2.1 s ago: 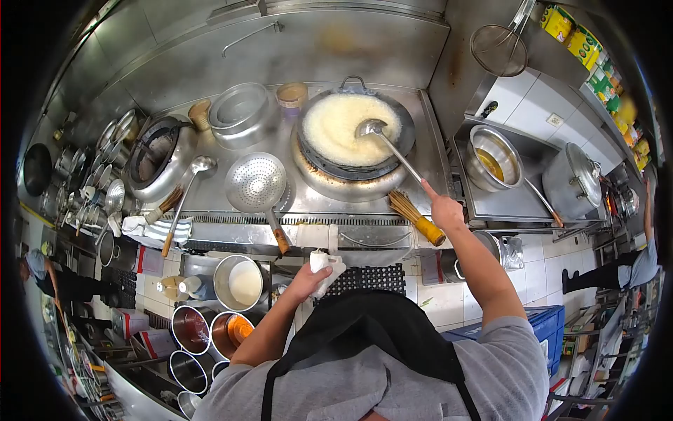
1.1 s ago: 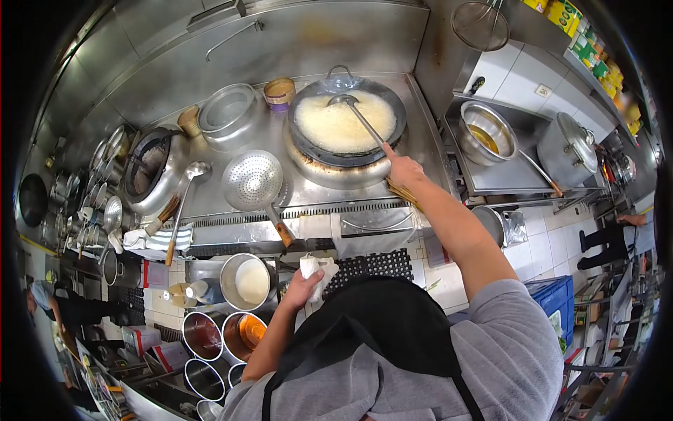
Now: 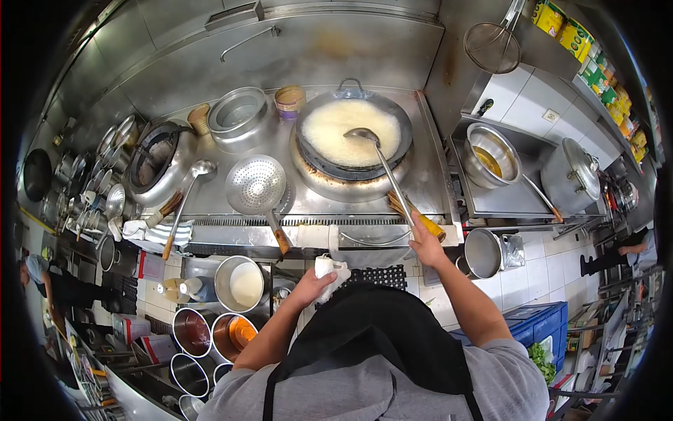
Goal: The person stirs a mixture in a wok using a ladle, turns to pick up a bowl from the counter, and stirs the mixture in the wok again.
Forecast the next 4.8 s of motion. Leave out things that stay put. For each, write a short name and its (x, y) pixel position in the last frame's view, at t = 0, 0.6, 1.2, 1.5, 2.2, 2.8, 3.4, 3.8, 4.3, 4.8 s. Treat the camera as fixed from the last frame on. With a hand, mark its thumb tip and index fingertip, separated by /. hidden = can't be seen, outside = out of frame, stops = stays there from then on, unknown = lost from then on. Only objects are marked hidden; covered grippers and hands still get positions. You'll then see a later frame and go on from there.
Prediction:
long metal ladle: (389, 175) (403, 186) (381, 165) (372, 151) (365, 121) (397, 155) (396, 181) (381, 172) (372, 148) (366, 131)
white cloth: (331, 274) (336, 273) (324, 277) (307, 281) (312, 284) (332, 279) (341, 276) (320, 282) (309, 281) (315, 285)
left hand: (335, 275)/(338, 274) (341, 274)/(344, 271) (329, 277)/(331, 274) (312, 282)/(314, 279) (317, 284)/(319, 283) (338, 281)/(336, 277) (346, 278)/(345, 276) (326, 284)/(325, 284) (315, 282)/(316, 278) (321, 286)/(320, 287)
right hand: (412, 242)/(417, 212) (455, 258)/(450, 223) (432, 226)/(417, 196) (416, 207)/(403, 177) (406, 160)/(391, 136) (439, 225)/(444, 188) (443, 249)/(441, 216) (419, 235)/(413, 207) (404, 202)/(397, 176) (392, 182)/(387, 157)

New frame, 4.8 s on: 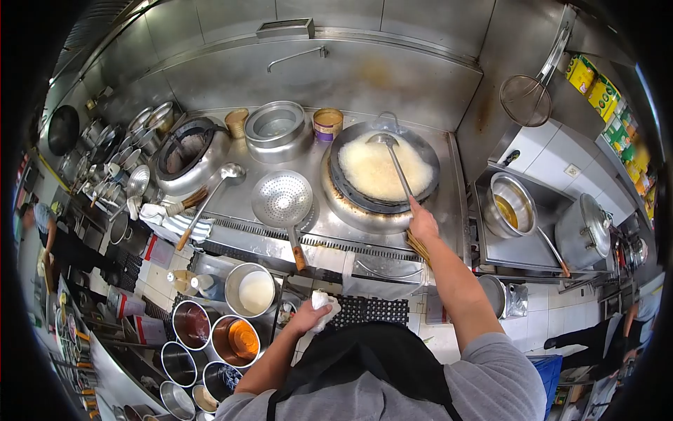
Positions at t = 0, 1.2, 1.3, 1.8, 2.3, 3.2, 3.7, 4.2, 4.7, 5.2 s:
long metal ladle: (397, 168) (400, 191) (402, 195) (412, 213) (429, 209) (415, 172) (400, 179) (403, 199) (425, 220) (442, 230)
white cloth: (325, 305) (341, 299) (343, 297) (345, 255) (345, 254) (343, 261) stops
left hand: (330, 307)/(329, 307) (346, 301)/(345, 301) (347, 300)/(348, 299) (346, 265)/(339, 251) (350, 267)/(337, 251) (306, 348)/(299, 340) (297, 348)/(294, 342) (306, 337)/(304, 333) (311, 359)/(311, 359) (314, 382)/(314, 380)
right hand: (414, 220)/(413, 196) (419, 251)/(421, 222) (424, 257)/(424, 225) (440, 282)/(440, 247) (465, 272)/(456, 243) (437, 227)/(431, 200) (419, 236)/(415, 207) (427, 261)/(422, 229) (454, 278)/(446, 248) (474, 282)/(464, 254)

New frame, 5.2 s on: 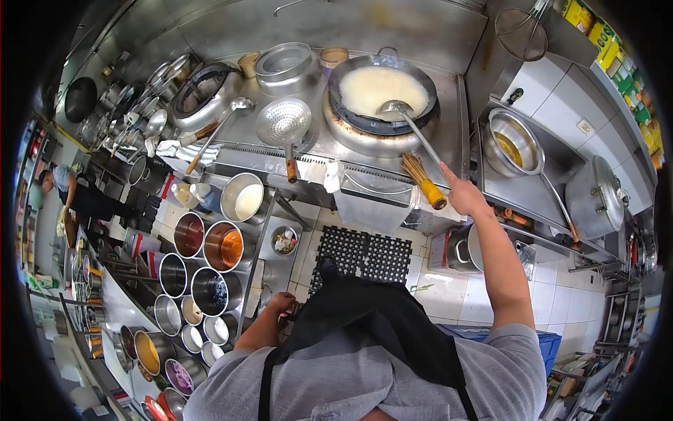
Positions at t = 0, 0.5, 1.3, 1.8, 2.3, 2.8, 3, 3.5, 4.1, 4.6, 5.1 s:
long metal ladle: (420, 136) (404, 129) (383, 116) (381, 121) (391, 123) (406, 125) (426, 133) (426, 118) (400, 91) (396, 101) (402, 116)
left hand: (295, 299)/(296, 298) (294, 273)/(295, 273) (289, 256)/(290, 257) (291, 248)/(293, 249) (295, 245)/(296, 249) (308, 248)/(308, 251) (312, 242)/(312, 244) (358, 226)/(371, 206) (334, 346)/(355, 350) (339, 334)/(378, 338) (341, 188)/(346, 180)
right hand: (456, 195)/(445, 164) (434, 181)/(427, 151) (387, 139)/(386, 114) (383, 144)/(391, 120) (404, 167)/(409, 139) (436, 186)/(438, 160) (461, 190)/(459, 164) (457, 170)/(453, 145) (416, 133)/(418, 114) (413, 147)/(415, 127) (426, 170)/(427, 144)

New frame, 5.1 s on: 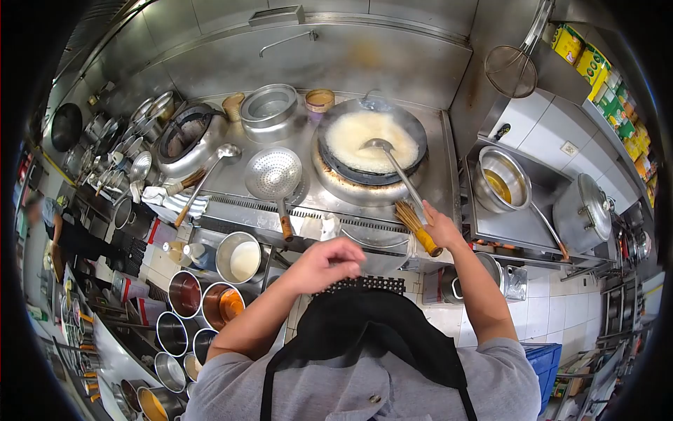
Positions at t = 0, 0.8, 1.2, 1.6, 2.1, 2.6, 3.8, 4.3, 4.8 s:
long metal ladle: (401, 174) (399, 184) (388, 172) (382, 154) (384, 147) (402, 193) (381, 149) (393, 154) (391, 181)
left hand: (356, 270)/(361, 261) (299, 315)/(299, 318) (305, 303)/(305, 303) (289, 322)/(289, 324) (296, 313)/(298, 311) (296, 310)/(297, 310) (287, 323)/(288, 322) (286, 324)/(287, 324) (293, 306)/(294, 306)
right hand: (427, 228)/(426, 200) (437, 249)/(436, 222) (417, 227)/(416, 202) (404, 206)/(404, 184) (399, 207)/(403, 186) (436, 263)/(437, 237) (400, 194)/(400, 174) (414, 216)/(417, 193) (412, 238)/(414, 215)

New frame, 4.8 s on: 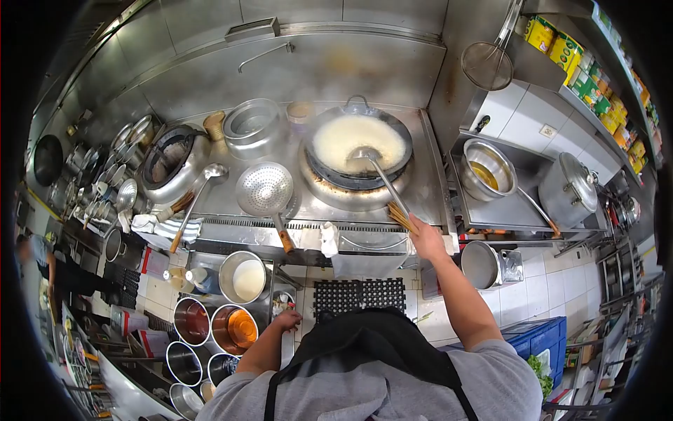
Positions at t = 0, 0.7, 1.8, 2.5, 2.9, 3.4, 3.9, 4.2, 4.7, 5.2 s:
long metal ladle: (387, 183) (374, 151) (391, 182) (373, 150) (369, 136) (374, 155) (384, 170) (390, 183) (396, 189) (388, 186)
right hand: (414, 235)/(413, 214) (393, 192)/(393, 173) (422, 229)/(418, 208) (395, 189)/(394, 172) (392, 171)/(388, 155) (398, 197)/(392, 178) (409, 219)/(405, 199) (414, 232)/(413, 210) (427, 244)/(425, 220) (426, 241)/(424, 216)

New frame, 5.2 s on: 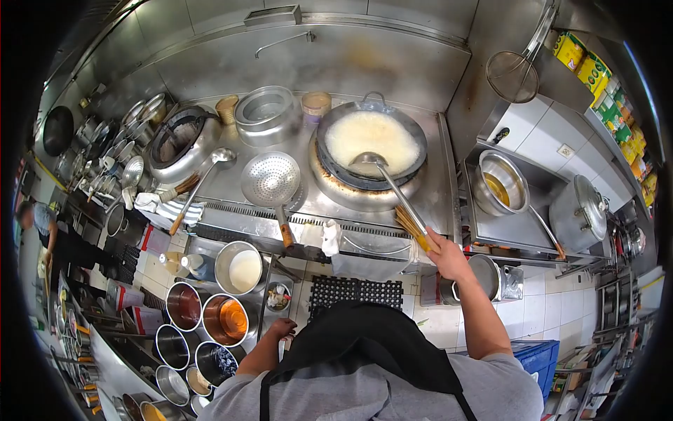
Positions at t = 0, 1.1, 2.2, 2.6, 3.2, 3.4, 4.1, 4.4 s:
long metal ladle: (397, 192) (374, 145) (391, 181) (401, 192) (426, 186) (421, 175) (395, 140) (389, 146)
left hand: (295, 324)/(296, 325) (292, 313)/(293, 315) (302, 309)/(303, 309) (309, 309)/(310, 310) (303, 312)/(303, 314) (298, 313)/(300, 315) (287, 321)/(288, 323) (287, 325)/(288, 326)
right hand: (430, 254)/(431, 227) (386, 186)/(389, 166) (412, 237)/(414, 215) (428, 255)/(430, 228) (459, 241)/(456, 216) (447, 233)/(445, 209) (412, 192)/(411, 172) (400, 194)/(404, 174)

